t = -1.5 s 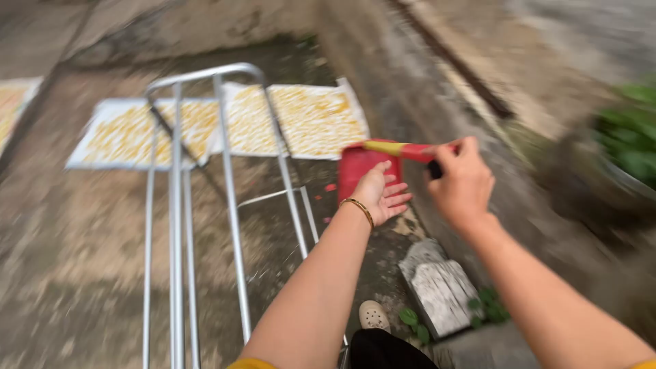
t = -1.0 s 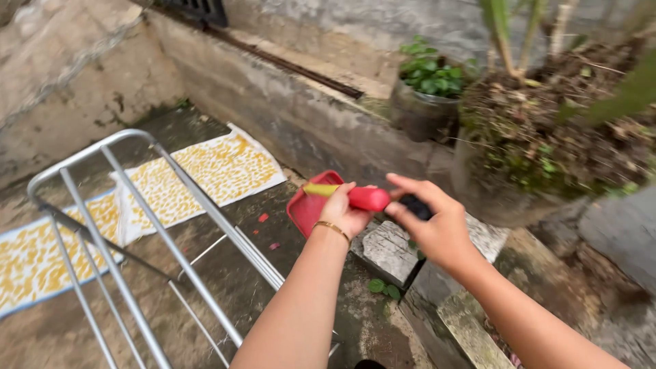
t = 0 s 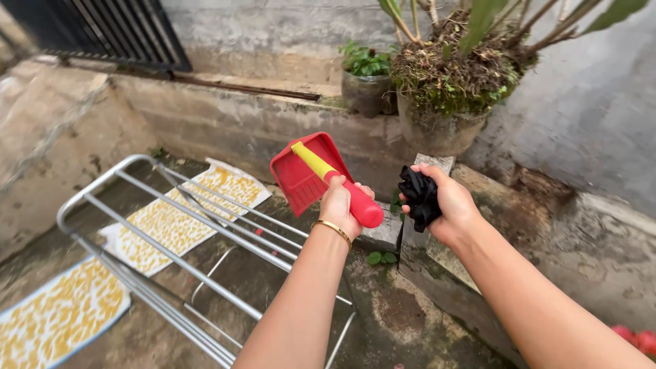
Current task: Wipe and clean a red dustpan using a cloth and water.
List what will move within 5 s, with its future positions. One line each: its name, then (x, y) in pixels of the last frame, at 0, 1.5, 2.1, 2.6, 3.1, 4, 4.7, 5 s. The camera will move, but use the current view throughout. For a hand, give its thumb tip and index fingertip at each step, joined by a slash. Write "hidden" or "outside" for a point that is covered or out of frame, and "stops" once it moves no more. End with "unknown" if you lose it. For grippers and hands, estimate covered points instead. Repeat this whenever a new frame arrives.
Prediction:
red dustpan with long yellow handle: (312, 161) (539, 129) outside outside outside outside hidden hidden
black cloth: (419, 197) (628, 270) outside outside outside outside hidden hidden
left hand: (343, 175)/(348, 182) (499, 274)/(560, 309) outside outside outside outside unknown
right hand: (424, 166)/(415, 172) outside outside outside outside outside unknown

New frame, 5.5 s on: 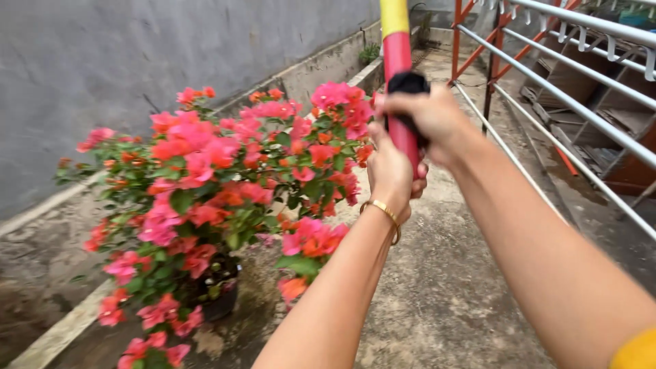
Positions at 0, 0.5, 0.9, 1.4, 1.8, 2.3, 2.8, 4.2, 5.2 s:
red dustpan with long yellow handle: (394, 12) outside outside outside outside outside (269, 1) outside outside
black cloth: (408, 92) (389, 78) (405, 39) (385, 17) (358, 13) (340, 30) (325, 45) (356, 33) outside
left hand: (369, 122)/(416, 156) (368, 94)/(397, 112) (410, 75)/(417, 87) (392, 44)/(399, 54) (364, 46)/(391, 50) (317, 44)/(323, 62) (304, 17)/(309, 29) outside/(325, 3) outside
right hand: (382, 103)/(386, 102) (389, 42)/(376, 64) (401, 11)/(390, 34) outside/(371, 5) outside/(344, 10) (329, 27)/(337, 7) (316, 45)/(323, 26) (349, 37)/(356, 35) outside/(351, 1)

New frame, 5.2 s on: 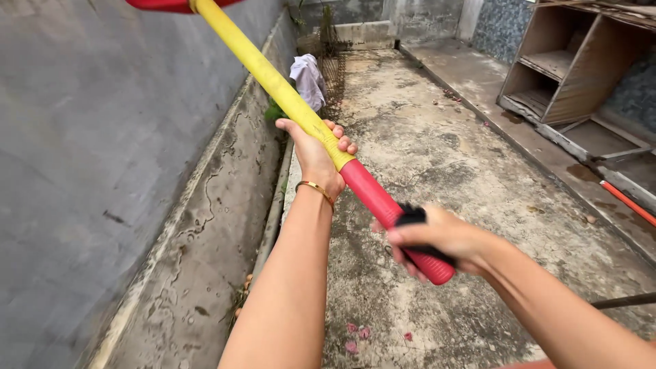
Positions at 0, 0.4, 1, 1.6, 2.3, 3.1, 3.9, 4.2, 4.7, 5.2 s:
red dustpan with long yellow handle: (266, 77) (331, 59) (436, 14) outside outside (624, 11) outside outside outside outside
black cloth: (416, 228) (429, 186) (450, 90) (511, 15) (545, 12) (636, 21) (631, 29) outside outside outside
left hand: (274, 122)/(327, 128) (345, 117)/(388, 122) (434, 64)/(457, 72) (476, 42)/(494, 72) (505, 22)/(524, 61) (570, 31)/(576, 68) (590, 42)/(586, 45) (587, 54)/(593, 52) (622, 48)/(628, 45) (629, 43)/(634, 41)
right hand: (387, 232)/(383, 230) (420, 168)/(421, 179) (448, 85)/(451, 80) (516, 6)/(518, 0) (528, 10)/(525, 20) (629, 8)/(628, 18) (621, 19)/(621, 25) outside outside outside

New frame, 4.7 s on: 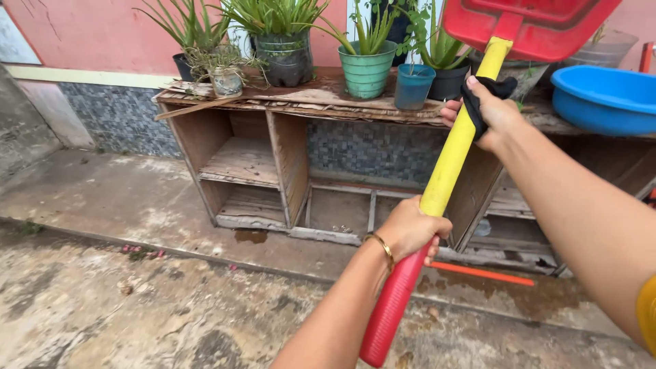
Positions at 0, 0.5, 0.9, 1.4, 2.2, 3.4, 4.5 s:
red dustpan with long yellow handle: (463, 131) (450, 117) (450, 108) (442, 104) (471, 81) (520, 101) (571, 113)
black cloth: (484, 99) (476, 92) (472, 100) (457, 106) (464, 122) (517, 141) (543, 177)
left hand: (447, 233)/(440, 217) (429, 207)/(424, 195) (417, 192)/(414, 181) (422, 183)/(419, 181) (438, 201)/(434, 200) (462, 221)/(457, 212) (509, 229)/(498, 225)
right hand: (470, 79)/(460, 97) (471, 71)/(454, 89) (478, 72)/(450, 90) (464, 81)/(445, 98) (442, 115)/(441, 120) (507, 119)/(494, 132) (517, 160)/(521, 162)

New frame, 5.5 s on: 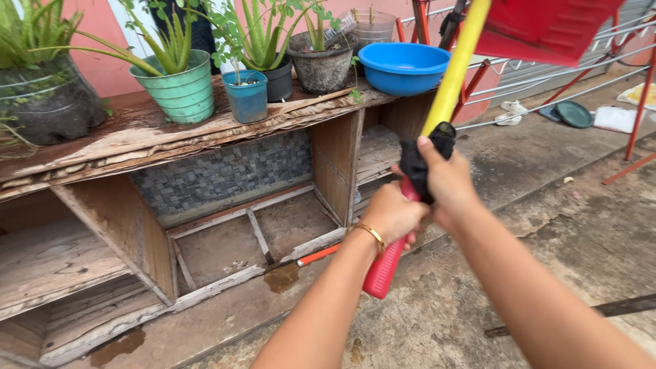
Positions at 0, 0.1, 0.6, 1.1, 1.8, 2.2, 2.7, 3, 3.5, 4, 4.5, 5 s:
red dustpan with long yellow handle: (456, 72) (465, 62) (479, 57) (502, 76) (514, 103) (504, 114) (503, 108) (509, 112) (478, 118) (500, 119) (534, 175) (493, 211)
black cloth: (425, 159) (432, 150) (425, 160) (425, 158) (441, 156) (420, 172) (416, 177) (475, 139) (491, 105) (443, 186) (599, 134) (543, 174)
left hand: (429, 209)/(421, 206) (431, 214)/(421, 213) (411, 212)/(399, 195) (396, 201)/(387, 182) (384, 207)/(381, 188) (377, 208)/(374, 180) (382, 213)/(378, 199) (397, 238)/(396, 218) (376, 249)/(379, 233) (394, 274)/(393, 261) (414, 270)/(406, 241) (455, 254)/(444, 234)
right hand: (422, 139)/(418, 146) (425, 120)/(423, 128) (404, 143)/(410, 145) (399, 146)/(412, 140) (426, 133)/(443, 136) (399, 152)/(412, 155) (398, 156)/(406, 159) (463, 117)/(461, 128) (497, 80)/(495, 87) (432, 159)/(435, 168) (600, 104)/(608, 119) (540, 144)/(547, 162)

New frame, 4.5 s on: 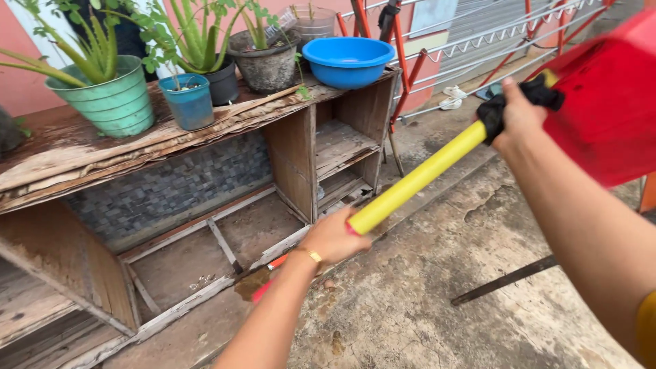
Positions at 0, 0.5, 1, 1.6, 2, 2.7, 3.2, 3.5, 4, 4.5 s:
red dustpan with long yellow handle: (461, 147) (432, 184) (384, 188) (385, 178) (374, 185) (377, 173) (376, 164) (384, 142) (383, 158) (398, 146)
black cloth: (510, 106) (470, 145) (402, 159) (427, 113) (403, 138) (424, 106) (422, 95) (440, 73) (406, 127) (427, 113)
left hand: (368, 247)/(359, 222) (403, 226)/(392, 211) (393, 208)/(384, 200) (383, 221)/(378, 211) (380, 218)/(376, 211) (365, 210)/(353, 194) (364, 200)/(351, 181) (355, 213)/(342, 217) (358, 220)/(343, 212) (346, 220)/(330, 209)
right hand: (508, 79)/(516, 92) (464, 118)/(472, 134) (395, 128)/(392, 149) (443, 78)/(416, 108) (390, 111)/(393, 126) (418, 80)/(418, 98) (413, 74)/(426, 84) (430, 52)/(443, 59) (388, 111)/(402, 110) (421, 84)/(428, 96)

